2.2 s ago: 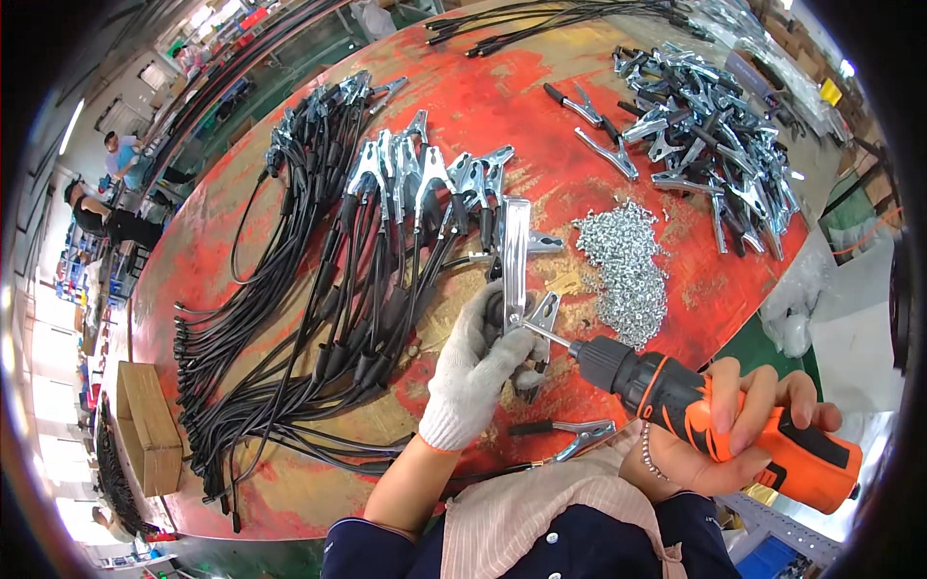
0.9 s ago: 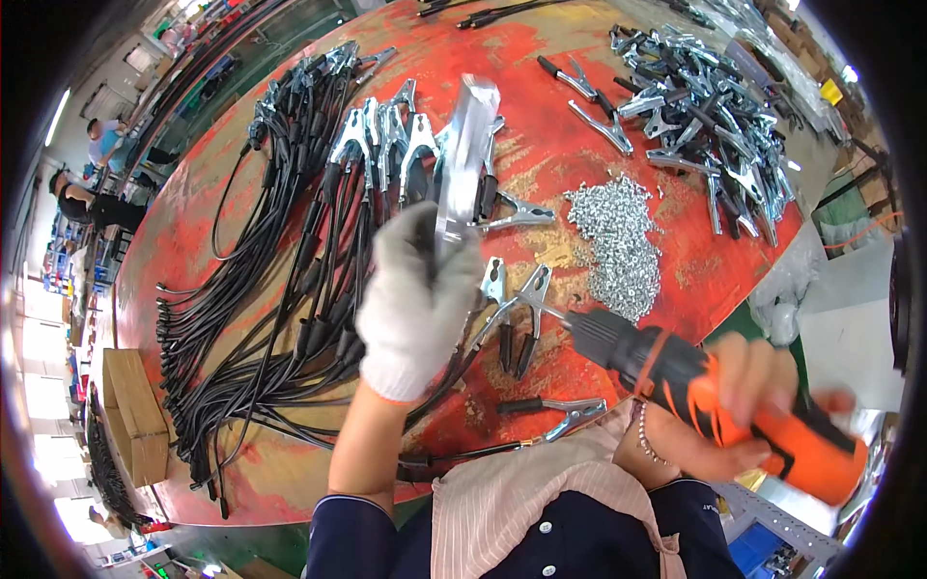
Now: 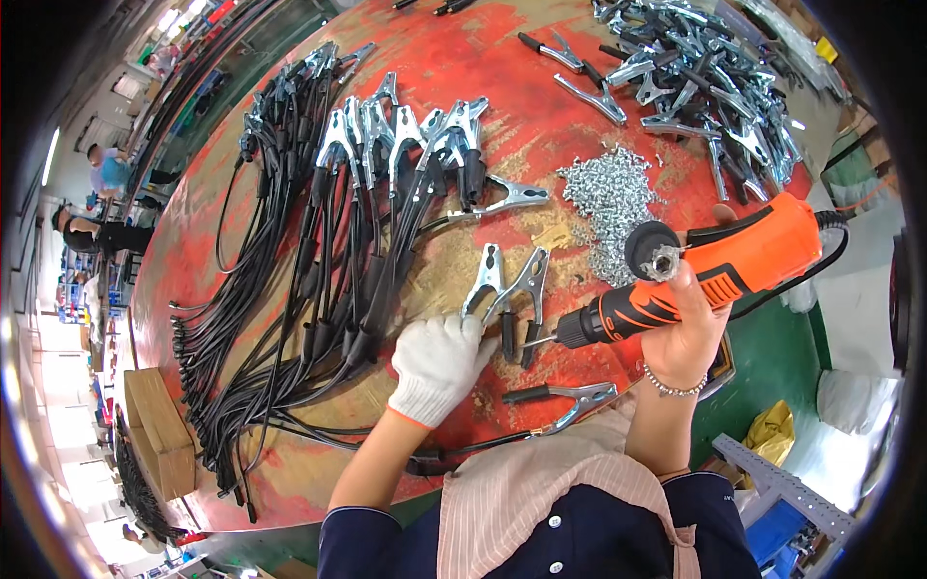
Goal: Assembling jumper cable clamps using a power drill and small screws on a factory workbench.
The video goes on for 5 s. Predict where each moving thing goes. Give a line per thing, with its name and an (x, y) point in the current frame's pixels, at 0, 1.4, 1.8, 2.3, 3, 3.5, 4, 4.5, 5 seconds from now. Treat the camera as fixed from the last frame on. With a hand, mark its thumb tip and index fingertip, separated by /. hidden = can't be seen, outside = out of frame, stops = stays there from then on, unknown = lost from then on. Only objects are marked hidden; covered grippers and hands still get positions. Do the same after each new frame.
orange and black power drill: (695, 278) (621, 257) (721, 345) (708, 391) (665, 450) (716, 363) (615, 271) (642, 279) (603, 268)
silver clamp with black cable: (488, 282) (499, 243) (510, 233) (501, 226) (544, 240) (519, 175) (428, 125) (413, 128) (413, 128)
silver clamp with black cable: (529, 284) (529, 284) (529, 284) (529, 284) (529, 284) (529, 284) (529, 284) (508, 255) (469, 252)
black round-handled nut driver: (655, 253) (517, 263) (483, 284) (482, 275) (502, 281) (450, 247) (539, 266) (586, 281) (524, 293)
left hand: (491, 342)/(467, 337) (501, 346)/(501, 276) (519, 317)/(498, 257) (515, 303)/(496, 254) (519, 310)/(512, 263) (462, 277)/(438, 230) (423, 238)/(350, 170) (481, 310)/(472, 308) (470, 345)/(470, 330)
right hand: (676, 273)/(712, 211) (518, 310)/(556, 230) (682, 339)/(784, 282) (743, 435)/(836, 395) (617, 501)/(787, 517) (684, 371)/(742, 299) (557, 281)/(591, 218) (614, 279)/(623, 224) (547, 293)/(577, 223)

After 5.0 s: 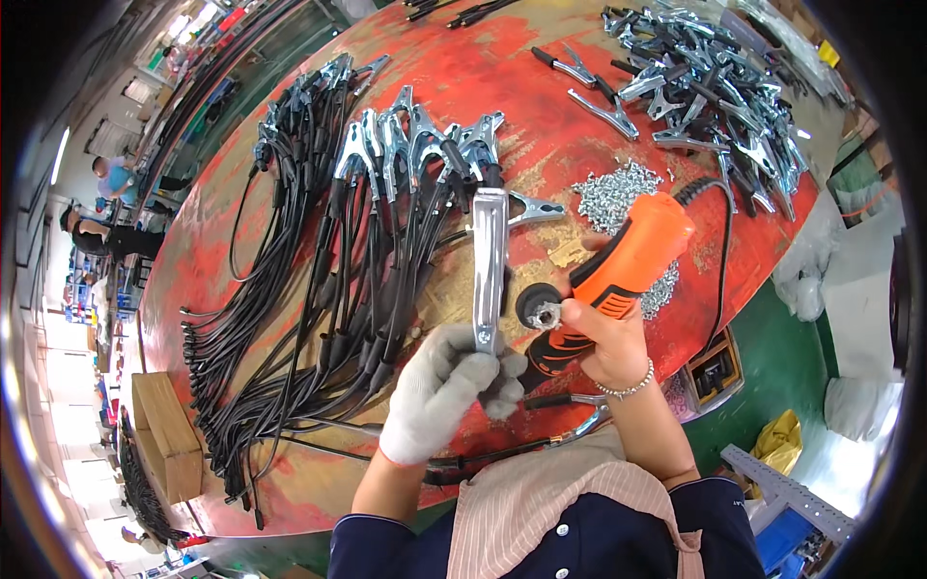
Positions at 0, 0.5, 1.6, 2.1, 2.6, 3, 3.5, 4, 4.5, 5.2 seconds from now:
orange and black power drill: (616, 282) (615, 282) (700, 384) (671, 419) (678, 420) (702, 342) (579, 272) (776, 347) (764, 354) (703, 332)
silver clamp with black cable: (488, 268) (504, 263) (505, 252) (499, 249) (523, 253) (523, 243) (525, 269) (451, 158) (451, 158) hidden
silver clamp with black cable: (591, 410) (591, 410) (591, 410) (591, 410) (591, 410) (591, 410) (591, 410) (591, 410) (599, 408) (524, 282)
black round-handled nut driver: (540, 307) (525, 307) (487, 299) (481, 298) (496, 299) (566, 301) (673, 305) (776, 309) (770, 317) (606, 359)
left hand: (488, 357)/(488, 343) (501, 360)/(492, 297) (511, 324)/(501, 285) (511, 323)/(488, 278) (523, 323)/(508, 284) (473, 322)/(448, 265) (498, 339)/(475, 270) (545, 406)/(541, 387) (539, 450)/(547, 434) (508, 349)/(510, 343)
right hand: (562, 307)/(590, 238) (531, 321)/(564, 259) (735, 430)/(830, 368) (670, 471)/(813, 430) (659, 467)/(830, 424) (626, 358)/(673, 292) (521, 318)/(539, 260) (787, 334)/(803, 305) (786, 338)/(817, 292) (625, 355)/(676, 277)

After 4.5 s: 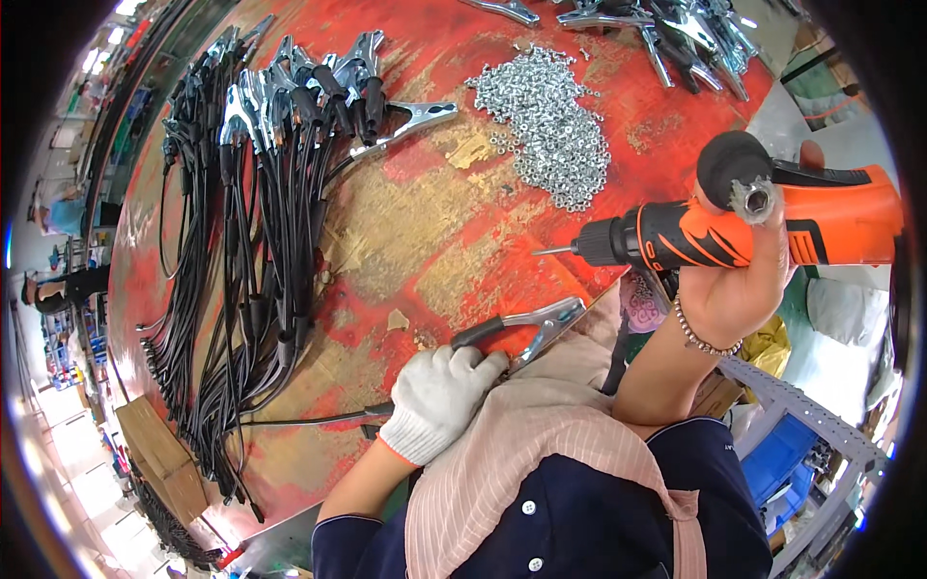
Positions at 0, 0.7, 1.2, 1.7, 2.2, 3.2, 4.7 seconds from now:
orange and black power drill: (739, 229) (639, 201) (484, 182) (642, 283) (644, 309) (665, 233) (461, 144)
silver clamp with black cable: (543, 324) (399, 187) (354, 196) (339, 191) (346, 186) (433, 199) (312, 162)
black round-handled nut driver: (737, 177) (503, 256) (388, 231) (349, 249) (356, 247) (413, 250) hidden
left hand: (484, 383)/(491, 363) (399, 271)/(408, 264) (363, 306)/(361, 243) (375, 267)/(365, 221) (382, 262)/(373, 221) (433, 258)/(438, 224) (313, 264)/(262, 213)
right hand: (767, 201)/(796, 144) (523, 245)/(585, 136) (384, 252)/(409, 184) (612, 345)/(806, 159) (650, 431)/(878, 254) (493, 306)/(798, 53) (381, 239)/(401, 148)

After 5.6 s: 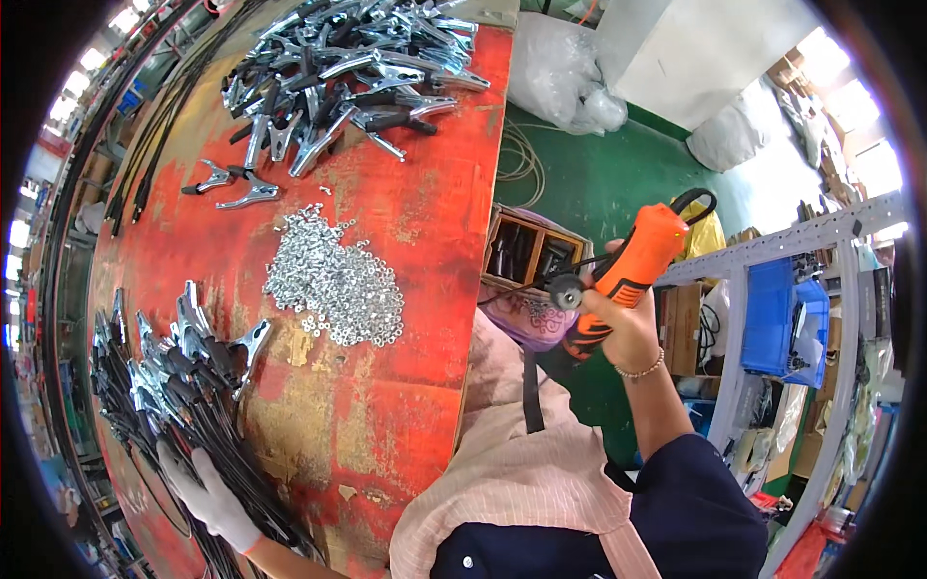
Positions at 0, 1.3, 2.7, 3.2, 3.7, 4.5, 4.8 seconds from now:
orange and black power drill: (626, 275) (545, 257) stops
left hand: (191, 455)/(161, 445) (410, 422)/(394, 399) unknown
right hand: (583, 299)/(605, 250) (359, 382)/(355, 385) unknown

